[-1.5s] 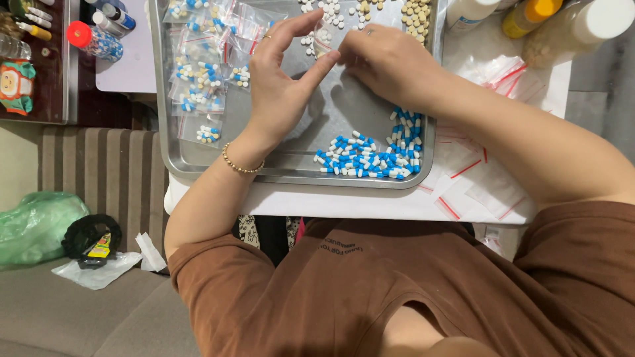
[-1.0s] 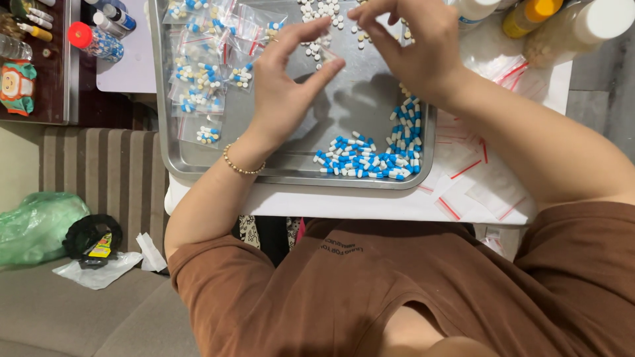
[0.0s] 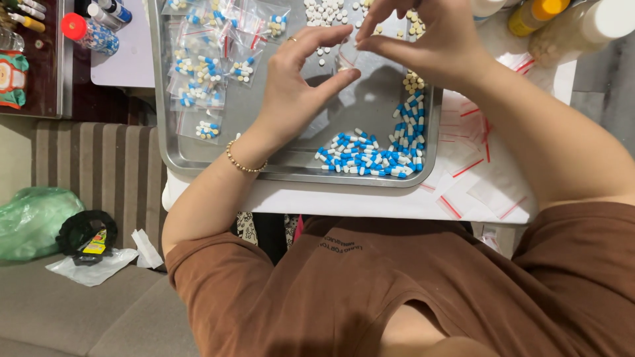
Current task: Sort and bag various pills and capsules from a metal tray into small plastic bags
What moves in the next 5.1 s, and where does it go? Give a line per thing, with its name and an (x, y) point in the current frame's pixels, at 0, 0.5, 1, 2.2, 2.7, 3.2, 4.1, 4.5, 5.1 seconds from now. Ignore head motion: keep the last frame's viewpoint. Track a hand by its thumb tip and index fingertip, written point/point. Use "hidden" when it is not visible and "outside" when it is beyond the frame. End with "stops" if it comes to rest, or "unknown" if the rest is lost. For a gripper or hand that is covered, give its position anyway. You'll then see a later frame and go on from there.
small clear zip bag with pills: (345, 58) (337, 42) (333, 50) (354, 54) (351, 79) (354, 84) hidden hidden hidden
left hand: (356, 68)/(349, 29) (348, 56)/(337, 16) (347, 58)/(336, 19) (344, 58)/(336, 28) (346, 65)/(345, 65) (342, 74)/(348, 60) (206, 35)/outside (283, 91)/(283, 60) (284, 78)/(287, 50)
right hand: (357, 37)/(367, 32) (375, 24)/(367, 28) (371, 10)/(384, 14) (366, 37)/(402, 31) (350, 68)/(375, 43) (353, 66)/(373, 41) (370, 151)/(360, 140) (380, 144)/(370, 131) (486, 95)/(470, 60)

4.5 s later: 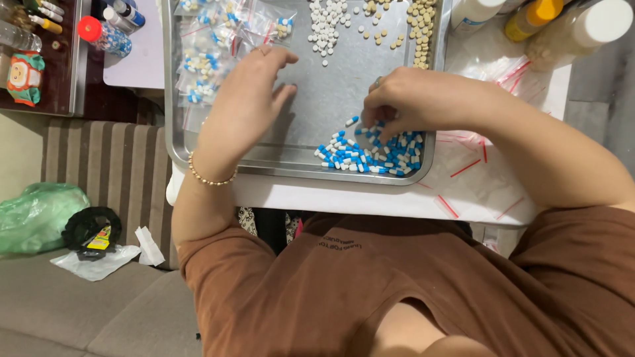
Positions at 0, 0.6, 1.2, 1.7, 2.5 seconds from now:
empty small clear zip bag: hidden hidden (493, 50) (349, 62) (333, 64)
left hand: (288, 87)/(289, 57) (290, 75)/(293, 47) (304, 71)/(306, 51) (357, 70)/(343, 48) (324, 49)/(333, 32)
right hand: (382, 142)/(372, 129) (486, 96)/(471, 61) (514, 44)/(509, 43) (353, 35)/(364, 29) (341, 58)/(341, 28)

